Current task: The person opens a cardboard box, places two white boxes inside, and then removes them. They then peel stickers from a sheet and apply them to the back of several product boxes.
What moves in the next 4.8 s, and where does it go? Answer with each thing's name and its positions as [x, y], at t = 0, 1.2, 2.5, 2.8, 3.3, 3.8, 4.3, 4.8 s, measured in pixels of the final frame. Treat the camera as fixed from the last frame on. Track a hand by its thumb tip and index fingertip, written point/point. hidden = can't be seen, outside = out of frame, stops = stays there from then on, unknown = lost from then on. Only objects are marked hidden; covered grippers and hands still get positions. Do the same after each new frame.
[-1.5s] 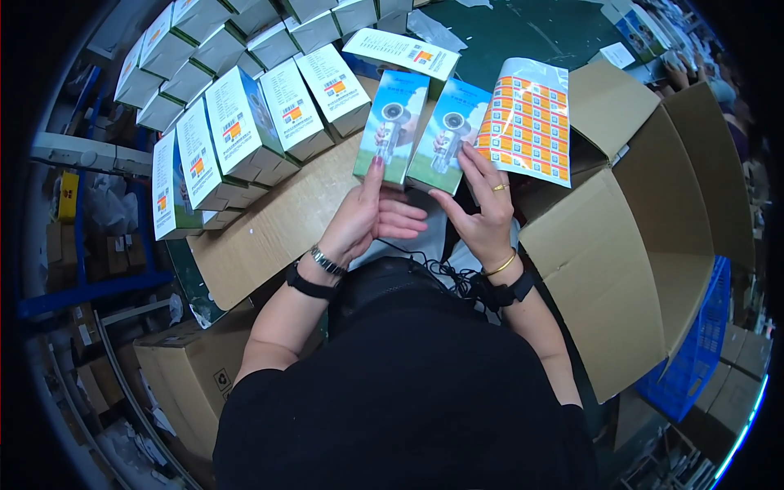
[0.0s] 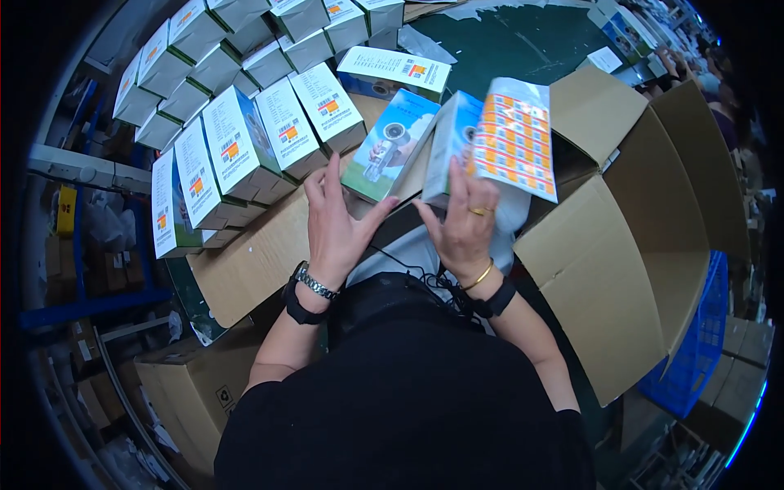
white and blue product box: [452, 147] [450, 145] [446, 145] [453, 153] [438, 147] [431, 144] [442, 135] [442, 135]
orange sticker sheet: [514, 138] [514, 138] [514, 138] [514, 138] [514, 138] [514, 138] [489, 201] [379, 231]
left hand: [387, 195]/[339, 157] [353, 153]/[359, 150] [413, 184]/[417, 171] [405, 182]/[431, 188] [393, 177]/[440, 208] [395, 196]/[376, 160] [399, 160]/[374, 115] [282, 186]/[287, 159]
right hand: [427, 202]/[454, 161] [436, 190]/[471, 164] [457, 194]/[476, 166] [437, 206]/[445, 180] [445, 208]/[472, 176] [425, 198]/[450, 162] [462, 275]/[449, 290] [484, 232]/[538, 194]

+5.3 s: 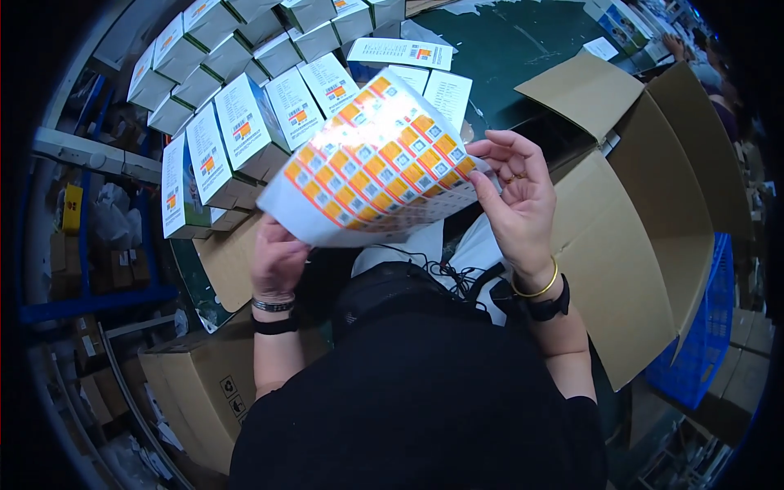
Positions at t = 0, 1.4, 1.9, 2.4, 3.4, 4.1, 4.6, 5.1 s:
orange sticker sheet: [374, 165] [462, 228] [387, 205] [390, 244] [371, 212] [354, 189] [355, 168] [357, 167]
small orange sticker: hidden hidden hidden [423, 200] [411, 191] [391, 136] stops
left hand: [301, 227]/[302, 191] [377, 247]/[385, 239] [346, 178]/[353, 153] [401, 187]/[400, 174] [386, 173]/[388, 170] [370, 182]/[376, 166] stops
right hand: [471, 176]/[487, 132] [524, 203]/[569, 177] [512, 211]/[517, 189] [434, 202]/[438, 170] [430, 199]/[422, 185] [398, 135]/[405, 129] stops

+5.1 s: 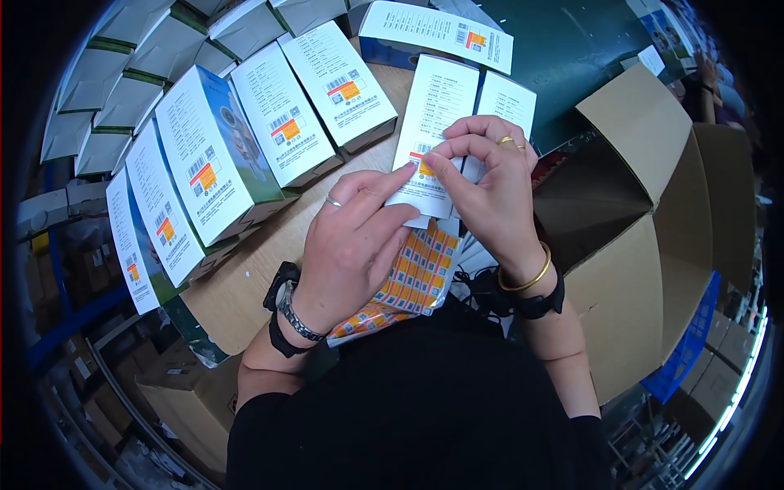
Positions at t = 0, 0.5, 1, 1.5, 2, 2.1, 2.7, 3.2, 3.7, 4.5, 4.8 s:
white and blue product box: [505, 108] [505, 108] [505, 108] [505, 108] [505, 108] [505, 108] [505, 108] [505, 108] [492, 150] [474, 144] [512, 151]
orange sticker sheet: [408, 279] [393, 284] [397, 307] [404, 302] [436, 300] [446, 295] [451, 285] [455, 282] [440, 289] [407, 282] [413, 306]
small orange sticker: [424, 165] [421, 164] [421, 164] [421, 164] [421, 164] [421, 164] [421, 164] [421, 164] [421, 164] [416, 170] [429, 209]
small orange sticker: hidden hidden [431, 274] [441, 269] [504, 206] [498, 190] [492, 184] [490, 181] [491, 182] [463, 178] [495, 214]
left hand: [398, 230]/[407, 212] [392, 218]/[392, 199] [410, 229]/[410, 209] [426, 216]/[432, 189] [442, 233]/[446, 221] [452, 237]/[459, 228] [449, 237]/[456, 225] [451, 235]/[457, 223] [432, 234]/[437, 223] [396, 208]/[391, 214] [380, 231]/[387, 231]
right hand: [429, 163]/[440, 158] [435, 216]/[452, 181] [452, 248]/[448, 242] [460, 252]/[452, 245] [508, 206]/[514, 199] [504, 184]/[508, 178] [498, 178]/[503, 174] [497, 176]/[501, 173] [500, 165]/[528, 136] [467, 164]/[478, 139] [490, 195]/[540, 138]

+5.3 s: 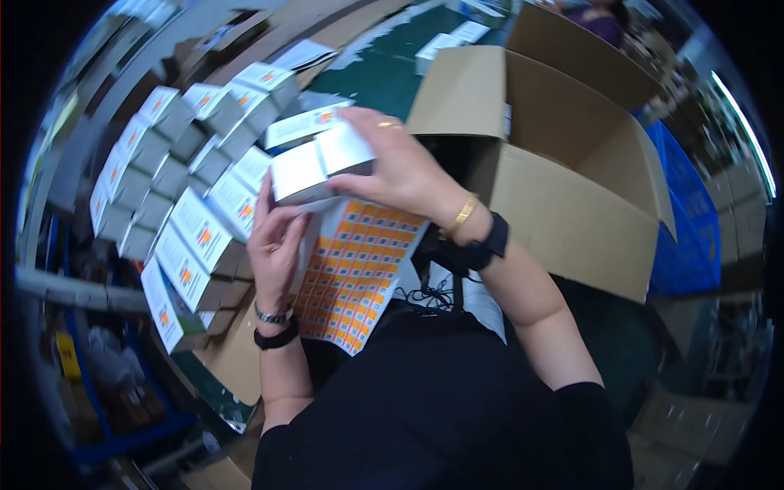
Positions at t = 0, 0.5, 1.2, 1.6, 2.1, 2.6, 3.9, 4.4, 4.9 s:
white and blue product box: [300, 175] [298, 175] [303, 168] [234, 145] stops
white and blue product box: [347, 156] [346, 168] [354, 157] [263, 164] stops
orange sticker sheet: [353, 269] [353, 277] [324, 282] [335, 291] [373, 266] [452, 268] [524, 312] [504, 294] [504, 295]
large open cardboard box: [557, 147] [557, 147] [557, 147] [557, 147] [561, 143] [562, 176] [636, 287] [599, 384] [517, 454]
small orange sticker: hidden hidden [304, 209] [217, 158] stops
small orange sticker: hidden hidden [348, 200] [242, 173] [235, 175] stops
left hand: [309, 219]/[313, 213] [306, 226]/[308, 218] [282, 277]/[283, 265] [278, 294]/[279, 288] [311, 259]/[315, 254] [425, 240]/[426, 236] [523, 301]/[522, 298] [479, 256]/[480, 255] [483, 270]/[479, 270]
right hand: [337, 179]/[346, 102] [323, 196]/[298, 129] [315, 156]/[315, 101] [268, 131]/[288, 123] [503, 169]/[521, 138] [558, 246]/[560, 208] [619, 364]/[613, 355] [547, 382]/[553, 392] [493, 435]/[487, 421]

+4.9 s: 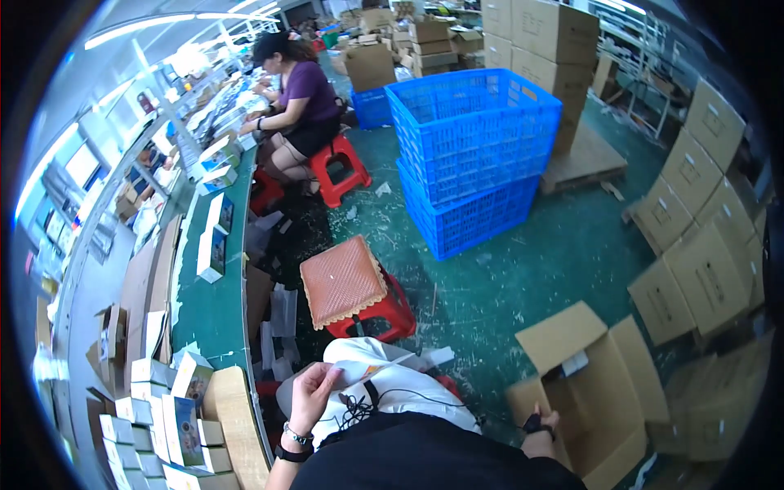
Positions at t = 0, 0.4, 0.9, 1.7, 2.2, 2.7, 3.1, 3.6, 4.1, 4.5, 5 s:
orange sticker sheet: [374, 365] [338, 364] [263, 387] [256, 356] [260, 347] [253, 364] [248, 353] [252, 363] [244, 352] [242, 356] [239, 369]
large open cardboard box: [594, 398] [572, 377] hidden hidden hidden hidden hidden hidden hidden hidden hidden
white and blue product box: [211, 255] [211, 255] [211, 255] [209, 232] [208, 268] [214, 331] stops
white and blue product box: [219, 214] [219, 214] [219, 214] [222, 205] [216, 240] [217, 307] stops
left hand: [336, 369]/[338, 370] [298, 369]/[302, 365] [226, 409]/[227, 405] [228, 381]/[232, 382] [235, 373]/[237, 371] [226, 382]/[230, 379] [217, 354]/[209, 350] [254, 362]/[243, 357] [245, 361]/[240, 356] [239, 357]/[234, 353] [235, 363]/[233, 353]
right hand: [560, 410]/[547, 406] [505, 339]/[501, 338] [250, 270]/[249, 255] [213, 247]/[208, 228] [223, 281]/[212, 267] [229, 313]/[222, 313] [250, 338]/[235, 322] [252, 324]/[240, 300] [248, 315]/[242, 306] [247, 310]/[243, 299] [242, 329]/[230, 326]

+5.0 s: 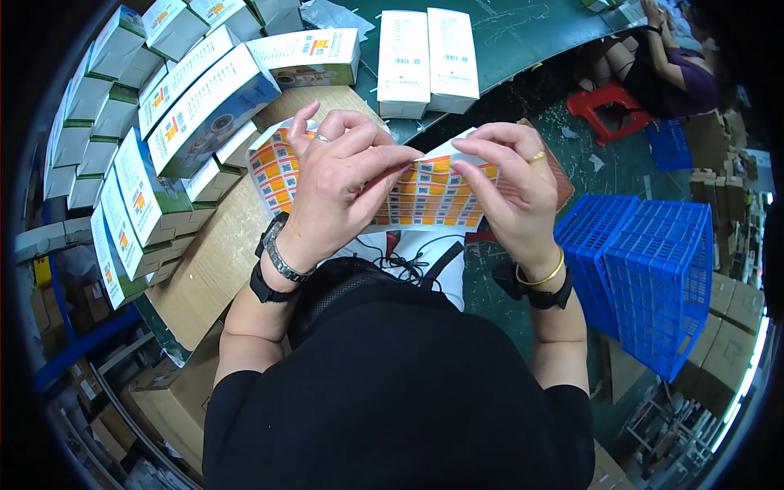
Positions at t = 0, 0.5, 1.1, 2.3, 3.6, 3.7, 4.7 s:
orange sticker sheet: [392, 181] [370, 179] [368, 174] [362, 146] [365, 149] [364, 150] [403, 171]
small orange sticker: [434, 165] [418, 158] [417, 140] [405, 78] stops
left hand: [397, 166]/[414, 156] [400, 156]/[403, 149] [384, 142]/[382, 141] [390, 123]/[387, 121] [391, 121]/[389, 118] [389, 120]/[387, 118] [324, 140]/[324, 112]
right hand: [466, 160]/[465, 140] [439, 161]/[438, 150] [434, 146]/[437, 135] [412, 78]/[419, 72] [413, 80]/[414, 63] [413, 84]/[414, 67] [505, 188]/[509, 182]

